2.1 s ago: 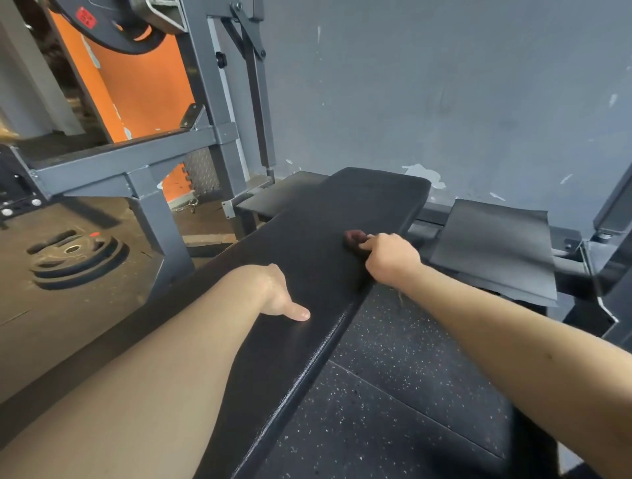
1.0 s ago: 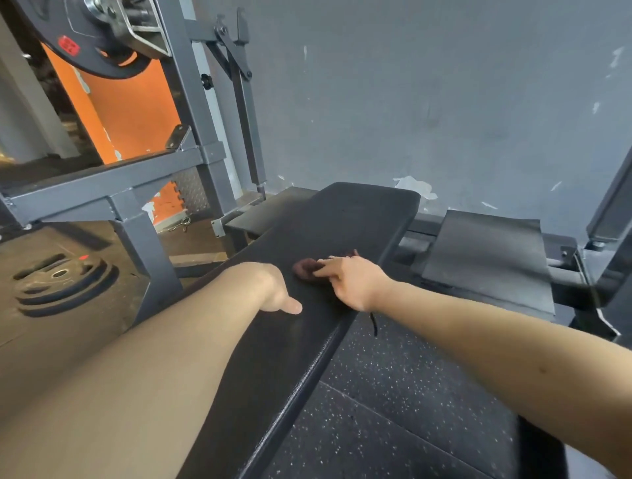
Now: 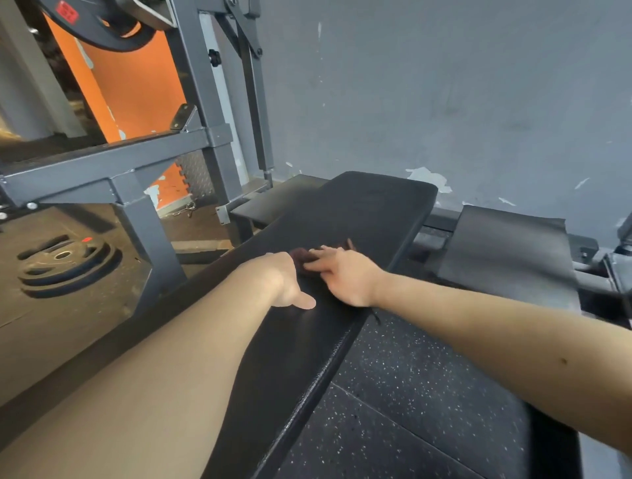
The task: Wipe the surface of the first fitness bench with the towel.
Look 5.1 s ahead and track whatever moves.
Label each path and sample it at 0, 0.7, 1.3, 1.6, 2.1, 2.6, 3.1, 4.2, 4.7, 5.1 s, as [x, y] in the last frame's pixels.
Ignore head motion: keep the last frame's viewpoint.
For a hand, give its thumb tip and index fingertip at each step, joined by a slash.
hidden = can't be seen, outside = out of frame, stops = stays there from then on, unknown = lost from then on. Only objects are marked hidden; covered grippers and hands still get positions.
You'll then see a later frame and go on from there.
dark maroon towel: [303, 259] [284, 244] [294, 223] [257, 235] [285, 208] [293, 210] [276, 248] [347, 247] [311, 294] [380, 290]
left hand: [315, 301]/[279, 287] [305, 296]/[280, 277] [279, 280]/[271, 267] [276, 281]/[244, 268] [274, 283]/[246, 264] [276, 283]/[245, 264] [277, 279]/[241, 264] [238, 287]/[238, 290] [274, 291]/[268, 281] [338, 291]/[325, 274]
right hand: [329, 265]/[303, 261] [315, 250]/[291, 248] [317, 231]/[299, 227] [281, 243]/[259, 239] [299, 219]/[289, 214] [310, 220]/[292, 215] [306, 256]/[280, 248] [366, 262]/[348, 253] [343, 306]/[321, 304] [392, 287]/[377, 264]

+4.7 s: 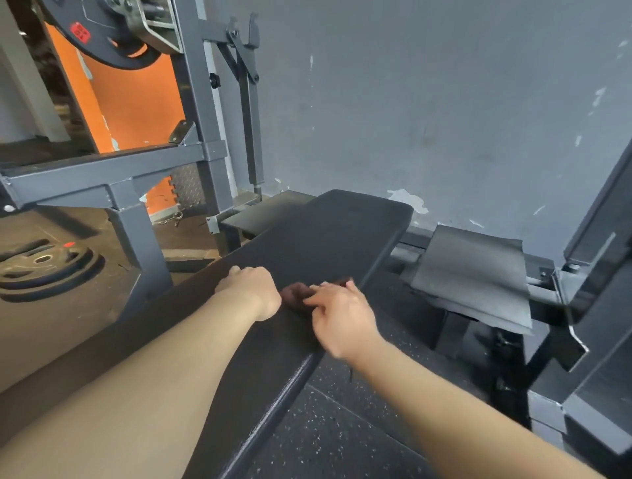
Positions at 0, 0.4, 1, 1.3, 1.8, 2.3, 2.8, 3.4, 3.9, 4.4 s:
dark maroon towel: [297, 295] [357, 291] [326, 324] [320, 319] [314, 307] [328, 330] [324, 339] [304, 320] [313, 325] [317, 332]
left hand: [264, 292]/[258, 284] [322, 290]/[311, 278] [316, 296]/[320, 312] [295, 288]/[301, 306] [299, 283]/[299, 290] [306, 284]/[301, 303] [300, 312]/[308, 263] [283, 279]/[272, 281] [293, 287]/[280, 301] [319, 296]/[303, 308]
right hand: [325, 307]/[306, 306] [368, 289]/[355, 268] [334, 323]/[316, 290] [347, 310]/[329, 297] [347, 293]/[342, 289] [357, 271]/[343, 269] [335, 285]/[335, 297] [309, 329]/[312, 328] [327, 308]/[333, 310] [321, 299]/[322, 312]

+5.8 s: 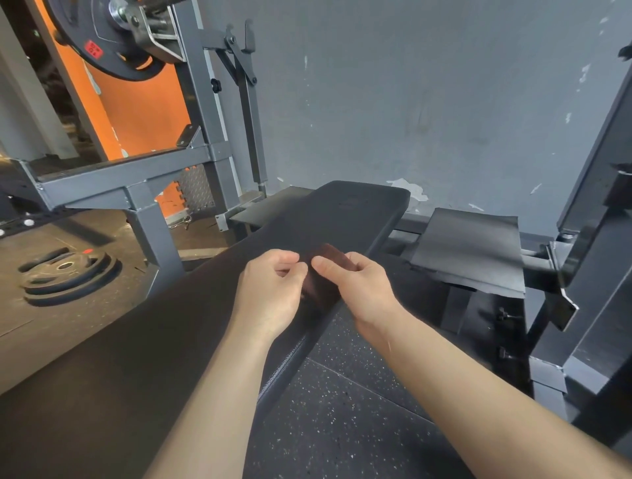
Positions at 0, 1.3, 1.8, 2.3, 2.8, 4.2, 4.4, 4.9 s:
dark maroon towel: [326, 274] [369, 209] [370, 206] [356, 224] [356, 229] [333, 216] [292, 236] [280, 224]
left hand: [301, 261]/[300, 253] [338, 253]/[310, 233] [336, 254]/[309, 227] [337, 257]/[309, 230] [336, 256]/[308, 229] [279, 244]/[248, 226] [277, 247]/[235, 238] [279, 250]/[235, 245]
right hand: [313, 260]/[325, 270] [348, 226]/[356, 216] [354, 224]/[361, 213] [343, 245]/[347, 233] [342, 249]/[345, 234] [325, 235]/[329, 219] [301, 252]/[293, 238] [279, 242]/[270, 232]

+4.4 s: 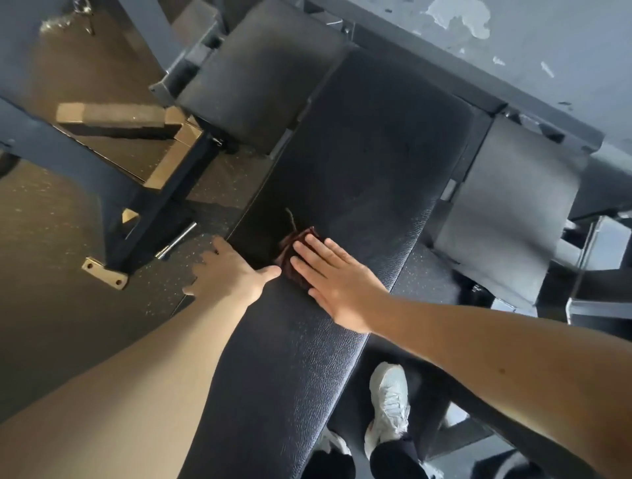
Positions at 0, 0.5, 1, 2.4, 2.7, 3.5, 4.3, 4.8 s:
dark maroon towel: [297, 252] [277, 222] [266, 215] [293, 172] [289, 155] [313, 106] [323, 160] [362, 136]
left hand: [278, 269]/[212, 236] [280, 270]/[214, 244] [278, 266]/[215, 218] [282, 223]/[262, 207] [290, 225]/[262, 207] [283, 229]/[263, 212] [282, 228]/[262, 211] [284, 233]/[263, 214]
right hand: [311, 289]/[298, 253] [280, 267]/[265, 237] [268, 253]/[253, 226] [288, 213]/[278, 179] [288, 195]/[286, 164] [304, 134]/[311, 109] [306, 207]/[313, 174] [337, 173]/[353, 144]

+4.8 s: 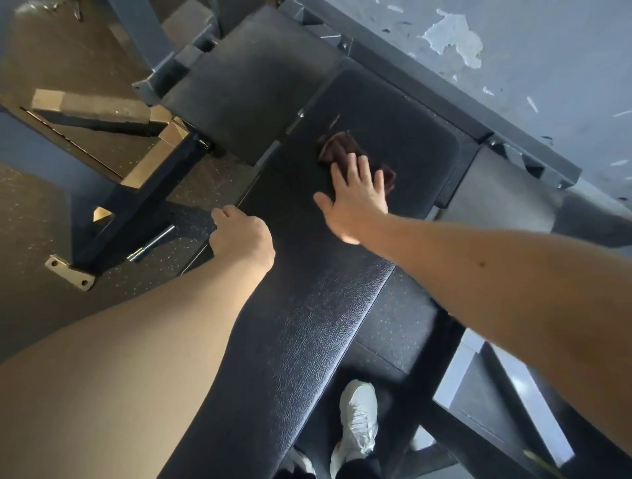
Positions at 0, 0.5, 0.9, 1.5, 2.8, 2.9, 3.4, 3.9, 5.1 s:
dark maroon towel: [348, 158] [373, 164] [360, 226] [360, 248] [378, 250] [376, 252] [374, 242] [396, 244] [427, 148]
left hand: [261, 250]/[240, 229] [316, 247]/[292, 214] [327, 280]/[299, 208] [325, 280]/[298, 208] [355, 253]/[390, 208] [350, 250]/[387, 209] [341, 265]/[366, 248] [388, 230]/[377, 229] [324, 221]/[298, 153]
right hand: [319, 194]/[338, 164] [354, 202]/[365, 174] [348, 278]/[352, 243] [348, 302]/[352, 267] [398, 259]/[381, 227] [386, 278]/[381, 240] [392, 286]/[376, 262] [417, 210]/[411, 210] [396, 175]/[411, 150]

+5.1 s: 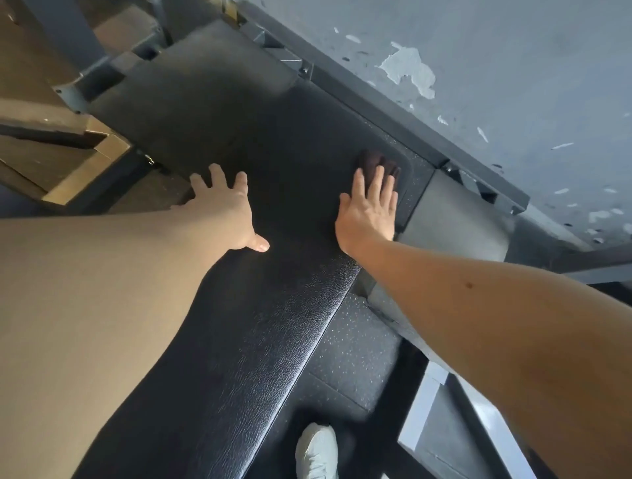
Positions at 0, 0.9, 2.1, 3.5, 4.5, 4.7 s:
dark maroon towel: [377, 169] [334, 131] [394, 172] [344, 95] [380, 131] [385, 135]
right hand: [346, 195]/[362, 170] [300, 147]/[317, 125] [361, 190]/[380, 173] [327, 119]/[338, 100] [376, 130]/[372, 126] [390, 139]/[387, 131]

